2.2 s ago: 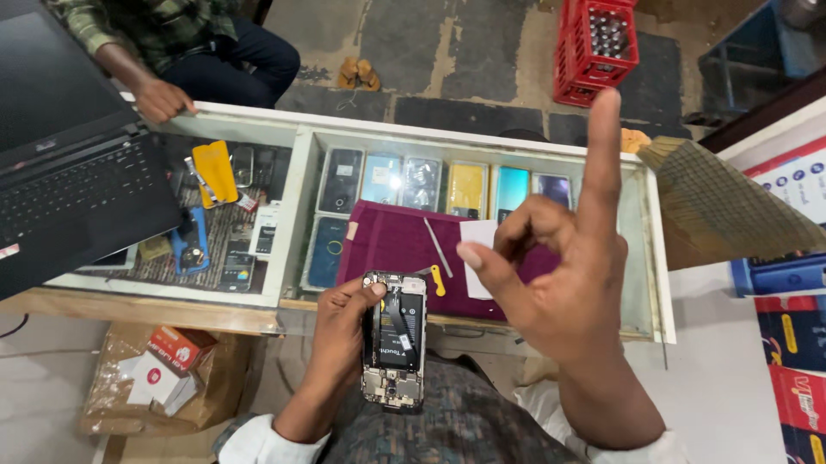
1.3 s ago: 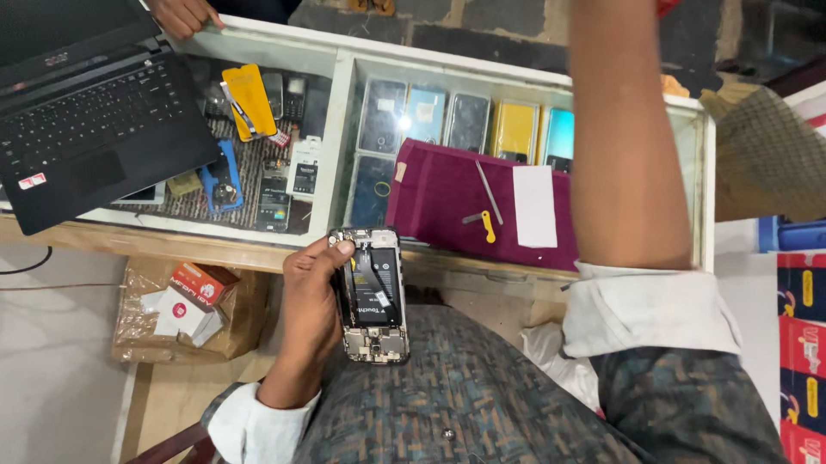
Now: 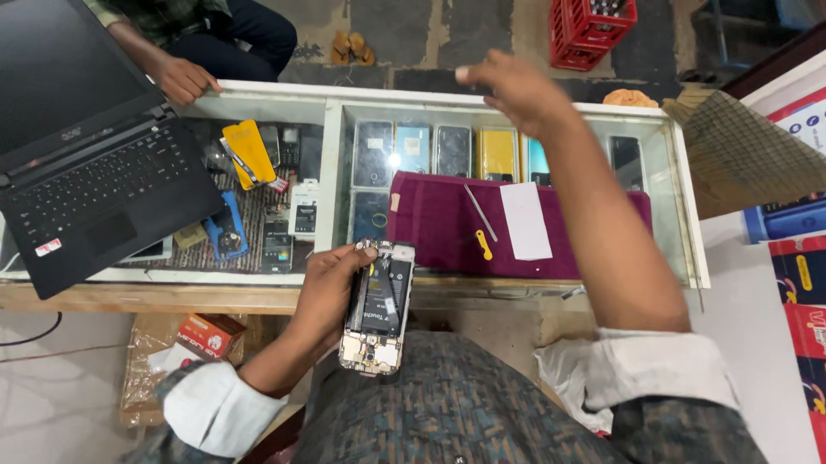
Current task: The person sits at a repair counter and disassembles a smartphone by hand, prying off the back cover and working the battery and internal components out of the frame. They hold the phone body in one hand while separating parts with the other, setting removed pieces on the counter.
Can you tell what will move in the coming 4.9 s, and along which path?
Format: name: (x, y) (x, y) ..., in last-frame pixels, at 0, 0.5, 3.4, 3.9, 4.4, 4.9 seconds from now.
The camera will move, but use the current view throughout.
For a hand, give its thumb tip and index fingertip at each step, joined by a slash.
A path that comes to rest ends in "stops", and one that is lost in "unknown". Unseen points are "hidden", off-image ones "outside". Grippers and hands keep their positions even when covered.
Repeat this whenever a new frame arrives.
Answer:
opened smartphone with exposed battery: (378, 307) (381, 292) (376, 303) (376, 299) (373, 287) (387, 288)
left hand: (371, 251)/(381, 263) (369, 243)/(381, 251) (359, 252)/(374, 264) (358, 249)/(372, 257) (356, 237)/(371, 245) (373, 239)/(388, 248)
right hand: (454, 73)/(487, 45) outside outside (457, 339)/(439, 303) (496, 264)/(566, 138) (688, 48)/outside

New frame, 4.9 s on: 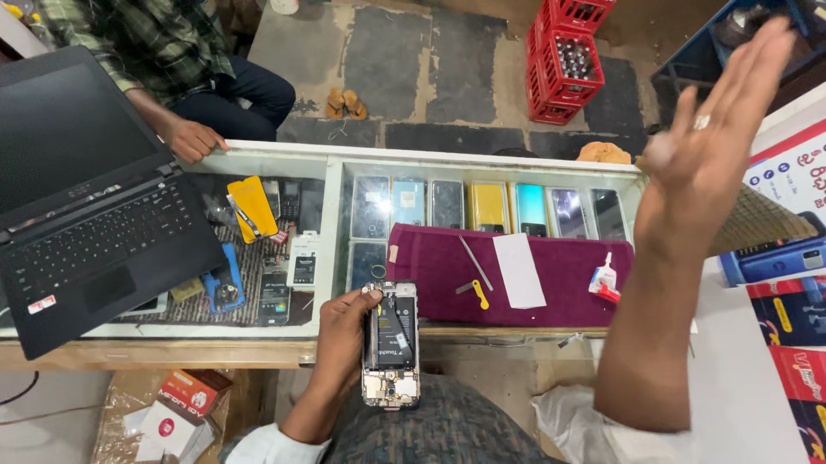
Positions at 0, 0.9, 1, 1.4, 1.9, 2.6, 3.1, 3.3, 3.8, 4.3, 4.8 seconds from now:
opened smartphone with exposed battery: (390, 344) (387, 338) (384, 342) (388, 349) (401, 356) (406, 360) (407, 358) (403, 355) (396, 341) stops
left hand: (376, 294)/(391, 303) (372, 289)/(386, 296) (367, 292)/(381, 299) (370, 299)/(387, 304) (388, 305)/(403, 311) (394, 310)/(408, 314) (393, 307)/(407, 314) (387, 305)/(401, 312) (378, 292)/(392, 300) (374, 293)/(389, 297) (373, 290)/(387, 294)
right hand: (661, 140)/(762, 61) (461, 393)/(418, 362) (457, 394)/(419, 362) (515, 271)/(571, 183) (491, 204)/(597, 69) outside (527, 169)/(583, 107) (481, 137)/(534, 56) (614, 122)/(651, 69) outside/(688, 392) (483, 259)/(591, 244)

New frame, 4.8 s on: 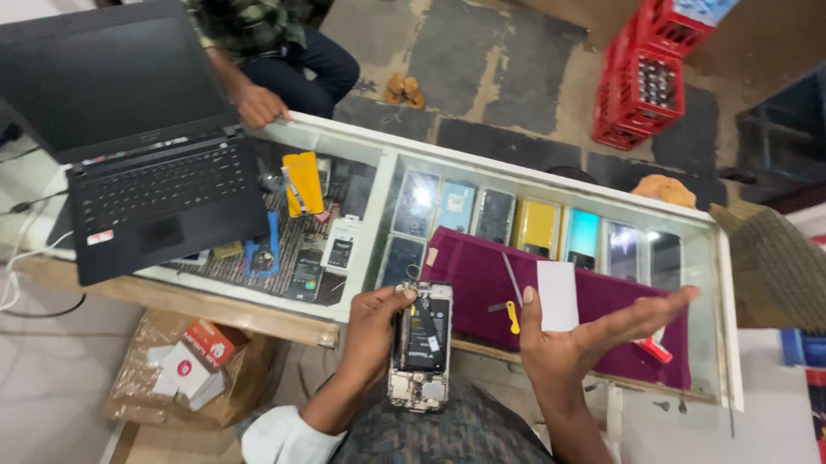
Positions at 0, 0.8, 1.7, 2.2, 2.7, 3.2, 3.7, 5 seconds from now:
opened smartphone with exposed battery: (421, 345) (460, 367) (420, 377) (422, 348) (405, 346) (429, 347) (424, 371) (470, 450)
left hand: (409, 293)/(423, 300) (442, 316)/(457, 324) (400, 328)/(414, 336) (402, 298)/(418, 303) (383, 298)/(394, 311) (406, 301)/(419, 304) (401, 323)/(412, 326) (471, 397)/(479, 408)
right hand: (533, 288)/(667, 305) (531, 331)/(608, 291) (496, 291)/(599, 158) (474, 315)/(467, 279) (574, 396)/(507, 363) (463, 370)/(446, 352) (531, 350)/(510, 329) (516, 403)/(507, 389)

